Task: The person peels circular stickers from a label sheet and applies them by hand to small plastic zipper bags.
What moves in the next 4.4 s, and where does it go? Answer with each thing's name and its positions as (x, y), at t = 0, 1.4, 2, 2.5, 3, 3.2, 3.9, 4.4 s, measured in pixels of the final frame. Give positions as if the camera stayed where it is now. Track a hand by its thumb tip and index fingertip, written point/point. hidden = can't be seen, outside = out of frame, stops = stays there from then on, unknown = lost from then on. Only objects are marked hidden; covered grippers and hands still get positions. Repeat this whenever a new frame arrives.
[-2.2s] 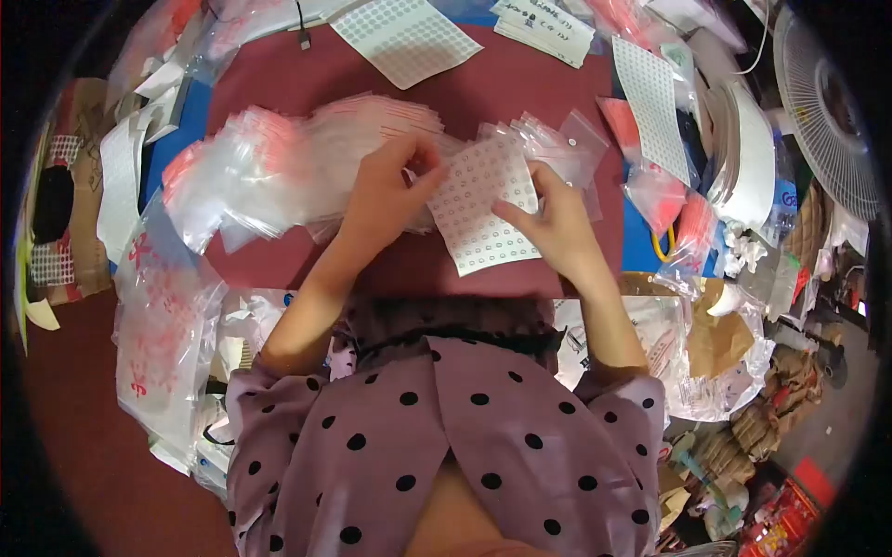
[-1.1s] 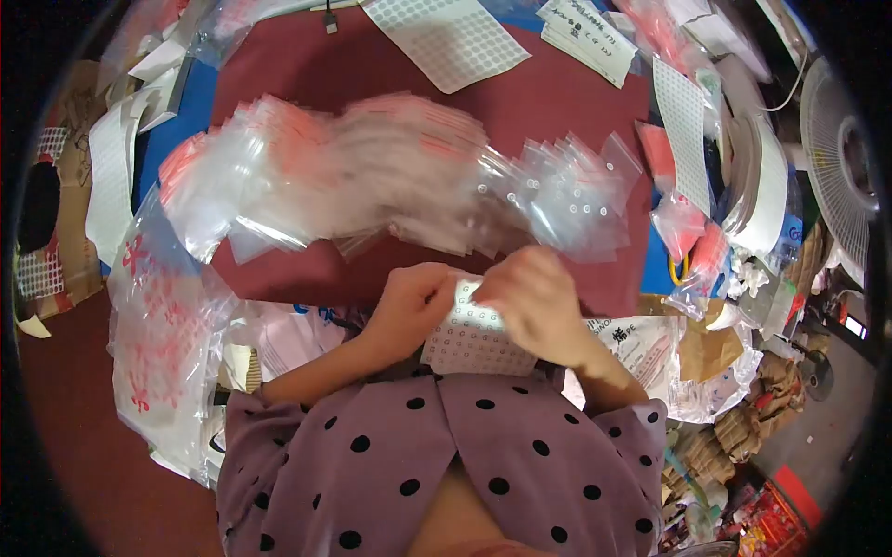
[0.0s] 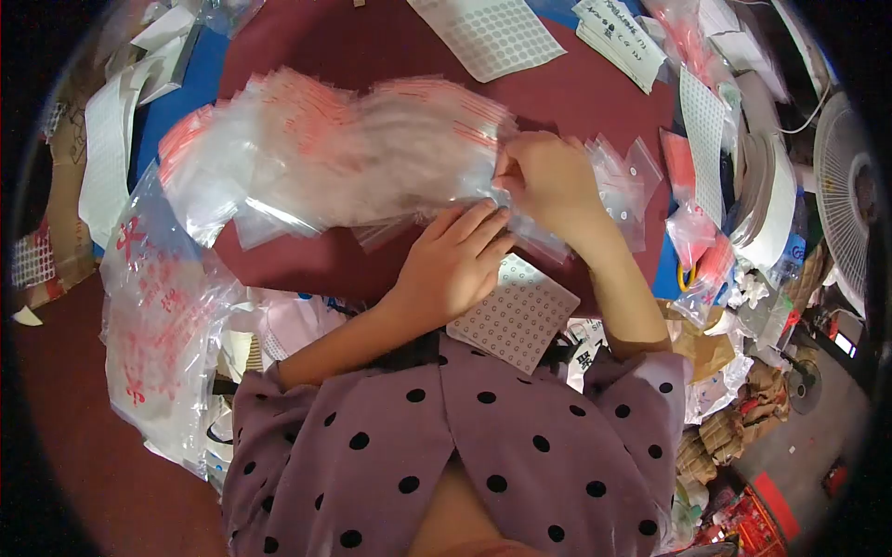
white sheet of round G stickers: (511, 312) (607, 343) (559, 317) (535, 319) (492, 315) (471, 306) (490, 293) (493, 293)
small clear zipper bag: hidden hidden hidden hidden hidden hidden (482, 158) (525, 190)
left hand: (490, 263)/(502, 237) (618, 296)/(612, 291) (566, 270)/(567, 263) (536, 265)/(539, 255) (489, 250)/(496, 249) (454, 238)/(467, 241) (487, 250)/(502, 226) (484, 248)/(497, 224)
right hand: (501, 180)/(511, 171) (657, 318)/(665, 306) (607, 283)/(611, 275) (588, 275)/(588, 260) (553, 296)/(539, 265) (538, 297)/(516, 280) (501, 166)/(495, 134) (540, 147)/(546, 133)

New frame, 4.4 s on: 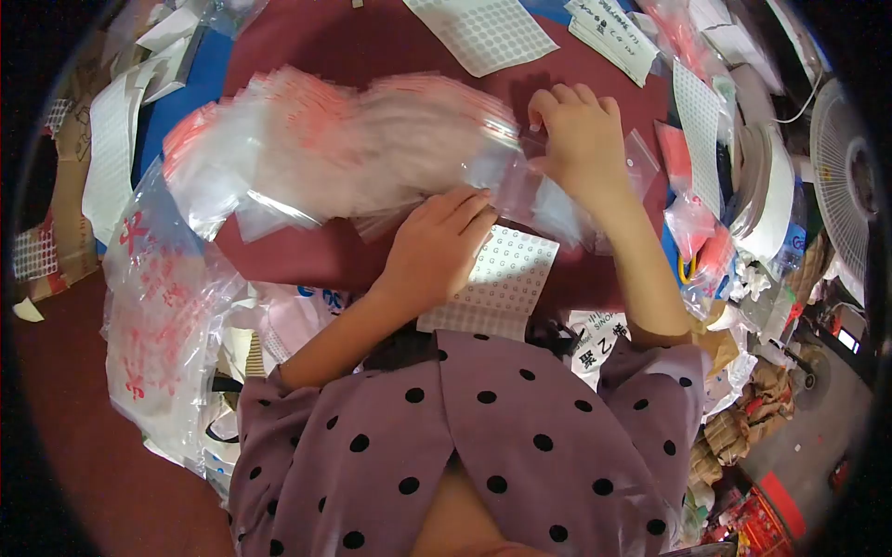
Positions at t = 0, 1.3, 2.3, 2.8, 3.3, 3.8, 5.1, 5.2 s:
white sheet of round G stickers: (492, 283) (483, 285) (496, 279) (497, 283) (494, 274) (501, 298) (457, 283) (458, 283)
left hand: (482, 238)/(494, 213) (465, 221)/(479, 238) (478, 234)/(482, 204) (483, 240)/(491, 212) (482, 231)/(485, 206) (481, 231)/(479, 246) (430, 213)/(438, 239) (437, 218)/(444, 236)
right hand: (536, 139)/(540, 124) (505, 274)/(503, 259) (497, 162)/(489, 129) (493, 147)/(494, 118) (503, 147)/(513, 119) (501, 234)/(495, 216) (466, 250)/(461, 235) (464, 241)/(467, 229)

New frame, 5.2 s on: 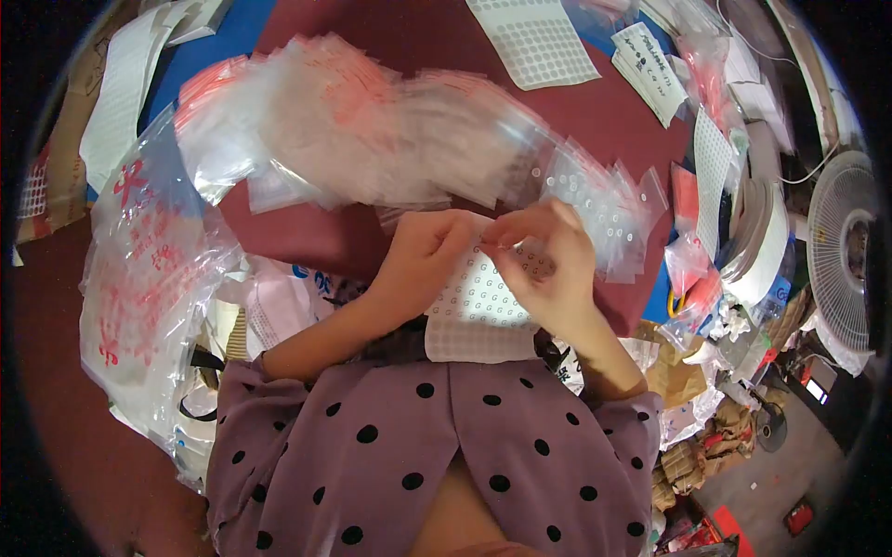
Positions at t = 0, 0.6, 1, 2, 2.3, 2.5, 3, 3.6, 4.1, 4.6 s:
white sheet of round G stickers: (482, 291) (504, 277) (501, 277) (553, 319) (554, 324) (548, 325) (524, 318) (512, 288) stops
small clear zipper bag: hidden (513, 153) (536, 157) hidden hidden hidden hidden hidden hidden hidden
left hand: (470, 223)/(470, 241) (496, 232)/(512, 207) (491, 237)/(501, 222) (566, 283)/(570, 266) (564, 271)/(568, 256) (560, 270)/(564, 255) (531, 249)/(534, 248) (505, 232)/(520, 206) (501, 231)/(511, 204) (497, 234)/(510, 208)
right hand: (495, 251)/(504, 240) (528, 150)/(540, 138) (551, 180)/(558, 165) (596, 290)/(601, 282) (615, 284)/(620, 270) (609, 286)/(611, 271) (571, 295)/(573, 271) (521, 149)/(522, 123) (539, 148)/(546, 120) (513, 156)/(522, 135)

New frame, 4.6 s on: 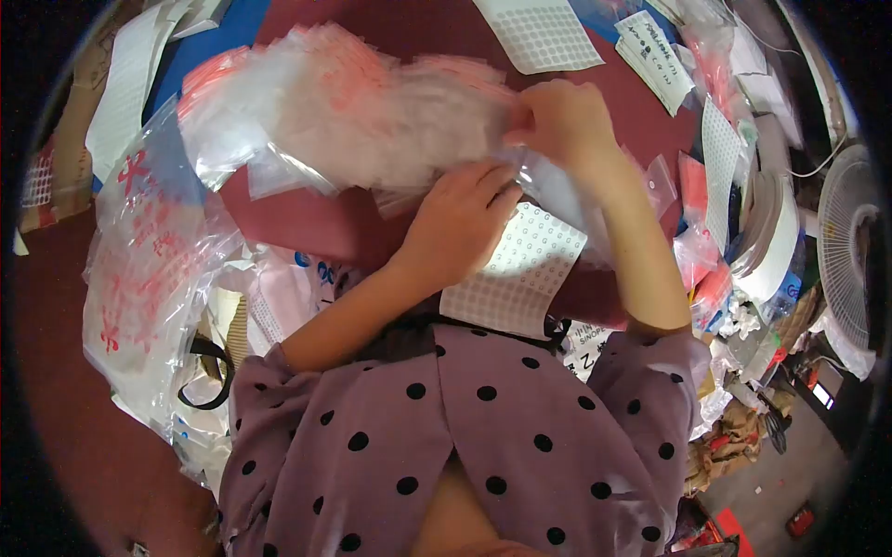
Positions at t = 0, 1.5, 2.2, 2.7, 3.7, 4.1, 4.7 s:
white sheet of round G stickers: (513, 269) (506, 269) (503, 268) (499, 274) (501, 249) (490, 252) (512, 284)
left hand: (498, 219)/(511, 192) (490, 209)/(507, 184) (491, 217)/(505, 187) (488, 236)/(498, 210) (477, 193)/(488, 167) (479, 214)/(497, 187) (500, 212)/(495, 206)
right hand: (515, 141)/(523, 120) (527, 122)/(520, 95) (504, 132)/(506, 100) (538, 123)/(546, 102) (532, 90)/(539, 72) (529, 121)/(538, 108) (559, 233)/(561, 224)

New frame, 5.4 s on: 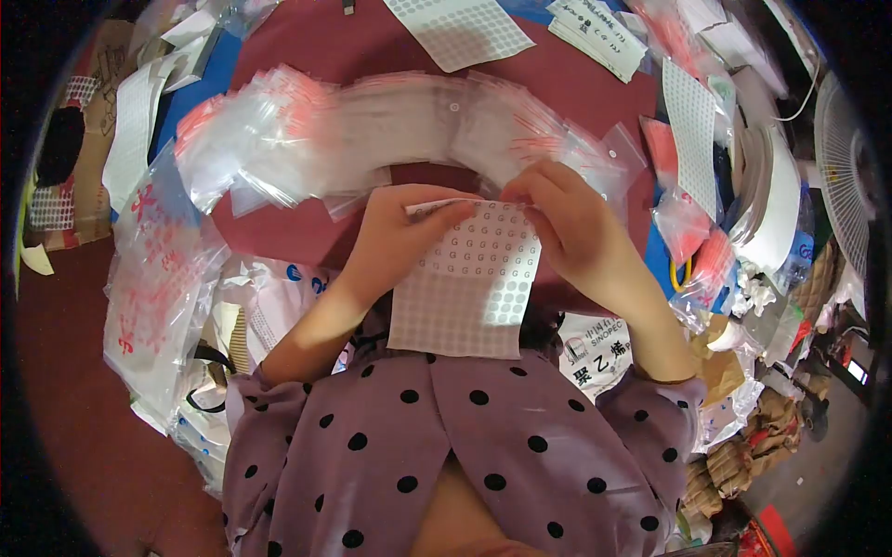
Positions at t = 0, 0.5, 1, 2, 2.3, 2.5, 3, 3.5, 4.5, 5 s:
white sheet of round G stickers: (461, 277) (432, 277) (411, 268) (430, 279) (435, 277) (429, 274) (425, 244) (421, 232) (423, 232) (413, 242)
left hand: (465, 211)/(474, 204) (435, 205)/(446, 201) (416, 200)/(428, 196) (428, 205)/(439, 204) (432, 198)/(442, 196) (427, 198)/(437, 195) (418, 183)/(423, 156) (416, 185)/(423, 152) (416, 184)/(423, 156) (416, 194)/(415, 178)
right hand: (533, 212)/(521, 197) (499, 227)/(485, 203) (466, 205)/(461, 196) (493, 233)/(479, 216) (534, 213)/(518, 175) (503, 210)/(493, 187) (426, 109)/(418, 82) (416, 88)/(403, 66) (450, 94)/(456, 59) (426, 178)/(417, 153)

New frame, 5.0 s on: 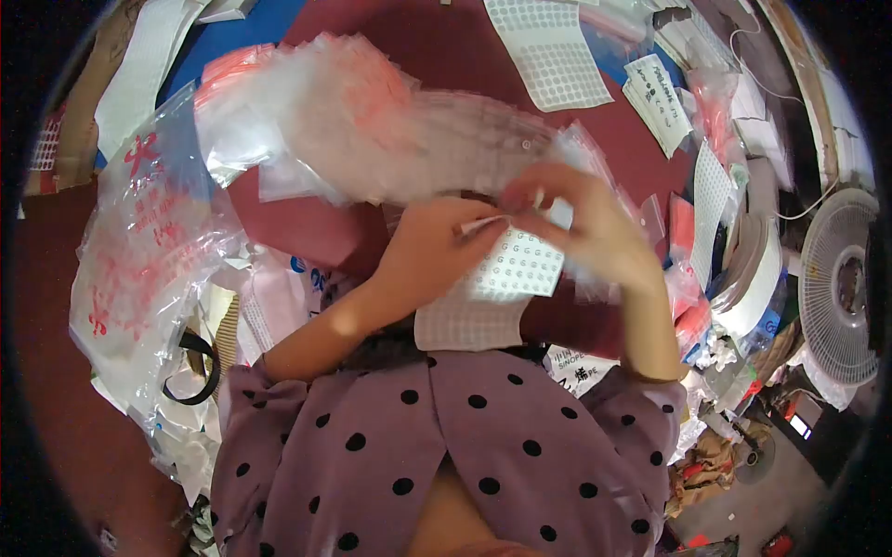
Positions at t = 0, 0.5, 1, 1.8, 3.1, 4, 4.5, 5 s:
white sheet of round G stickers: (486, 284) (508, 312) (498, 307) (488, 288) (486, 263) (479, 294) (449, 288) (462, 271)
left hand: (496, 236)/(494, 217) (501, 230)/(509, 252) (486, 209)/(503, 234) (479, 228)/(484, 222) (479, 219)/(487, 184) (443, 224)/(463, 249) (411, 221)/(435, 245) (426, 232)/(434, 201)
right hand: (517, 227)/(513, 199) (536, 265)/(521, 237) (524, 279)/(508, 253) (526, 230)/(532, 192) (499, 110)/(499, 94) (490, 255)/(466, 229) (462, 253)/(431, 226) (474, 121)/(483, 100)

